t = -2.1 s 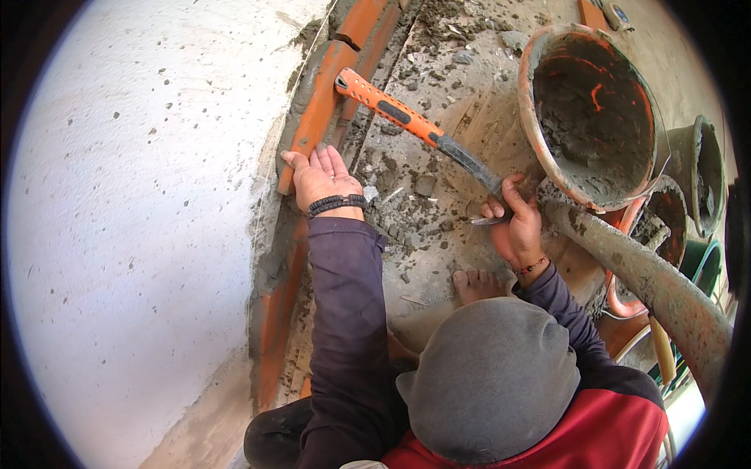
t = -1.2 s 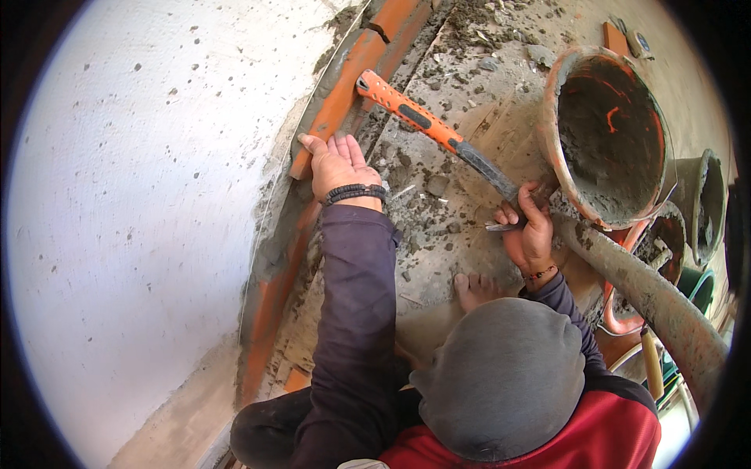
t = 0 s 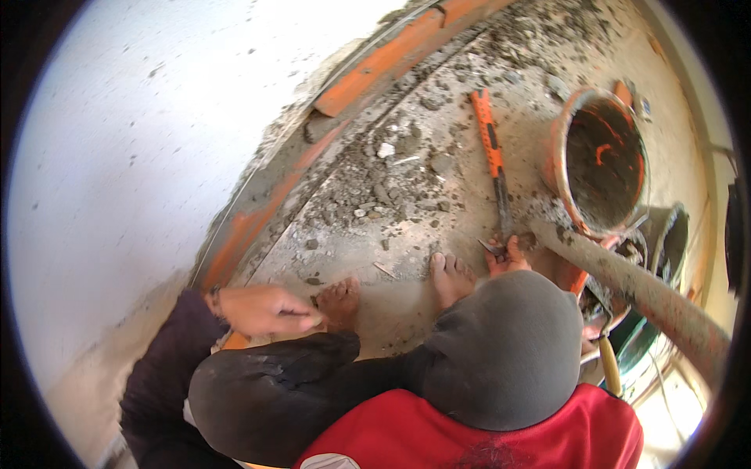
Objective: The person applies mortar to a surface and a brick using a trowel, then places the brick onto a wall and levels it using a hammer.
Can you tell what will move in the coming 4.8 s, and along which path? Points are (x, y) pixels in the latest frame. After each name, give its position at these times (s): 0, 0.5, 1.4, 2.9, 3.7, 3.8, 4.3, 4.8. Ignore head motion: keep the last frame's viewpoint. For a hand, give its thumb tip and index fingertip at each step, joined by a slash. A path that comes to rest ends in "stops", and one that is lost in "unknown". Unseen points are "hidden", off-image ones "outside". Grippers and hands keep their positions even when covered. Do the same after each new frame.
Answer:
trowel with wooden handle: hidden (610, 307) (547, 288) (337, 150) (451, 211) (476, 244) (627, 353) (495, 233)
left hand: (313, 324)/(320, 324) (217, 319)/(276, 353) (295, 284)/(326, 347) (210, 365)/(243, 346) (190, 343)/(238, 339) (183, 349)/(234, 346) (193, 353)/(237, 360) (199, 391)/(213, 354)
right hand: (510, 238)/(504, 238) (619, 322)/(629, 318) (527, 343)/(527, 335) (298, 186)/(310, 179) (452, 272)/(452, 266) (484, 309)/(482, 304) (587, 357)/(593, 352) (470, 281)/(472, 282)

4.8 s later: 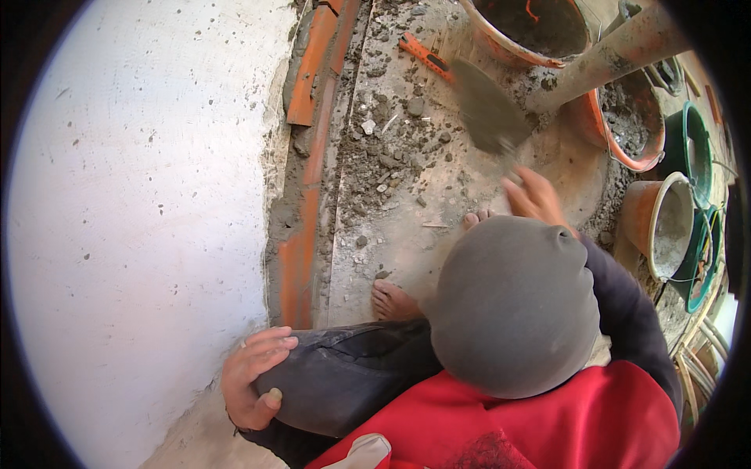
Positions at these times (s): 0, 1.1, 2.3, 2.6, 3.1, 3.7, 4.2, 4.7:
trowel with wooden handle: (499, 129) (338, 117) (677, 147) (632, 195) (383, 15) (369, 17) (354, 66) (356, 111)
left hand: (281, 396)/(288, 355) (294, 342)/(281, 305) (343, 374)/(338, 340) (337, 384)/(333, 351) (340, 412)/(334, 378) (330, 426)/(326, 392) stops
right hand: (508, 183)/(513, 186) (330, 163)/(340, 164) (656, 180)/(658, 177) (622, 241)/(624, 236) (422, 35)/(440, 33) (393, 31)/(416, 22) (407, 87)/(415, 77) (400, 132)/(415, 125)

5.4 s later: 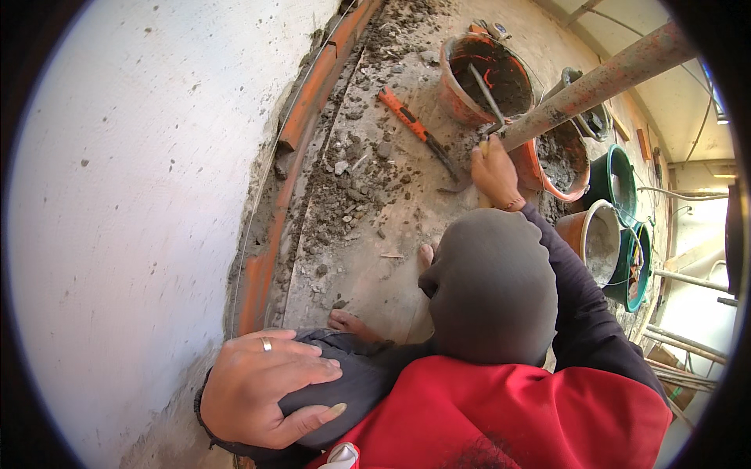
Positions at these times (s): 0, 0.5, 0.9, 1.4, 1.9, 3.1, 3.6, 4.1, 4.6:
trowel with wooden handle: (496, 115) (512, 164) (623, 264) (592, 257) (598, 262) (344, 63) (332, 83) (318, 109) (312, 134)
left hand: (331, 409)/(327, 379) (321, 416)/(322, 385) (318, 400)/(328, 362) (329, 376)/(323, 342) (328, 379)/(334, 347) (325, 417)/(331, 410) (326, 420)/(333, 408) (335, 422)/(340, 407) (340, 430)/(345, 409)
right hand: (479, 152)/(493, 132) (484, 215)/(495, 197) (607, 297)/(606, 298) (602, 266)/(606, 269) (604, 279)/(601, 294) (340, 88)/(348, 95) (326, 117)/(334, 116) (302, 147)/(312, 138) (292, 185)/(304, 168)

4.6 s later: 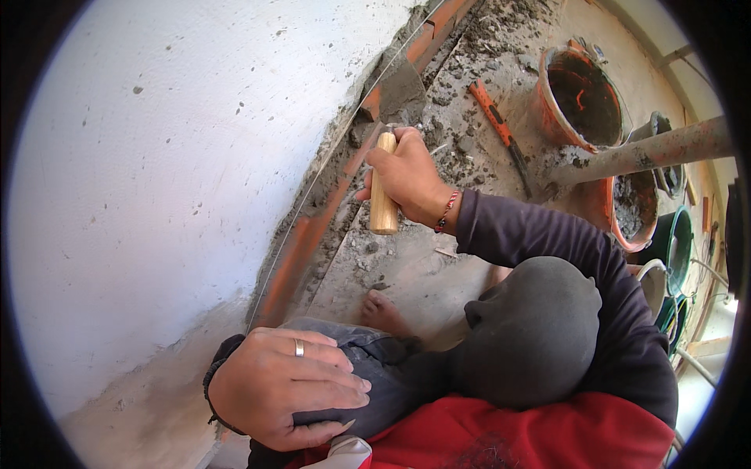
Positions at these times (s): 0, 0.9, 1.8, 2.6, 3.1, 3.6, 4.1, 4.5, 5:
trowel with wooden handle: (399, 108) (429, 67) (452, 40) (462, 62) (454, 73) (436, 113) (457, 52) (463, 32) (430, 92)
left hand: (343, 418)/(357, 400) (339, 410)/(351, 389) (343, 352)/(354, 326) (432, 314)/(422, 282) (442, 318)/(428, 283) (444, 323)/(431, 286) (436, 325)/(425, 285) (434, 322)/(421, 283) (434, 318)/(423, 279)
right hand: (367, 154)/(383, 141) (395, 100)/(404, 95) (436, 54)/(431, 64) (459, 80)/(453, 89) (456, 106)/(449, 113) (444, 144)/(437, 150) (436, 71)/(434, 71) (453, 42)/(442, 51) (424, 119)/(420, 126)

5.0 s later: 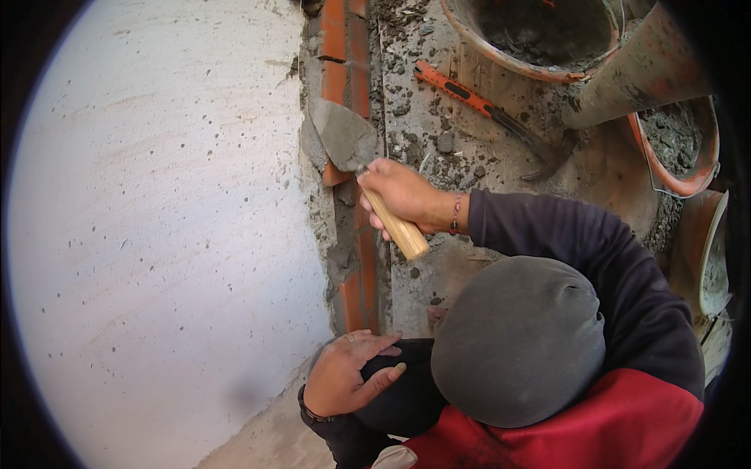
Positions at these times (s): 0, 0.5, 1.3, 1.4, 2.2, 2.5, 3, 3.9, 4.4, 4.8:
trowel with wooden handle: (353, 148) (368, 174) (707, 215) (726, 210) (691, 135) (709, 130) (699, 153) (708, 138) (695, 145) hidden
left hand: (402, 371)/(397, 336) (404, 377)/(399, 342) (463, 349)/(467, 279) (488, 366)/(506, 283) (394, 262)/(376, 223) (388, 258)/(368, 223) unknown
right hand: (361, 180)/(365, 185) (393, 209)/(399, 213) (702, 294)/(707, 279) unknown

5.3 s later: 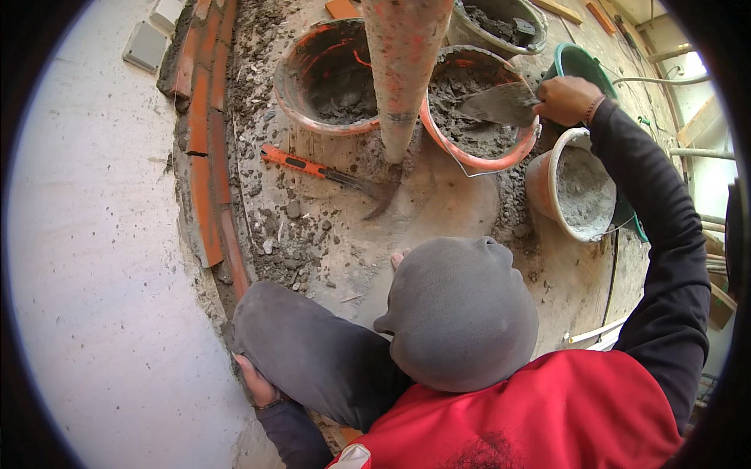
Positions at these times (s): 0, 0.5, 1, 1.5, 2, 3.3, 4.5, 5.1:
trowel with wooden handle: (516, 106) (533, 87) (513, 128) (470, 215) (267, 172) (230, 198) (245, 185) (225, 184)
left hand: (234, 357)/(249, 333) (232, 365)/(244, 341) (232, 356)/(241, 337) (233, 332)/(228, 310) (251, 405)/(239, 390) (245, 403)/(238, 390) unknown
right hand: (540, 108)/(554, 106) (553, 95)/(566, 92) (538, 130)/(559, 145) (529, 233)/(528, 239) (262, 230)/(262, 218) (223, 247)/(227, 245) (232, 234)/(235, 232) (217, 231)/(221, 231)

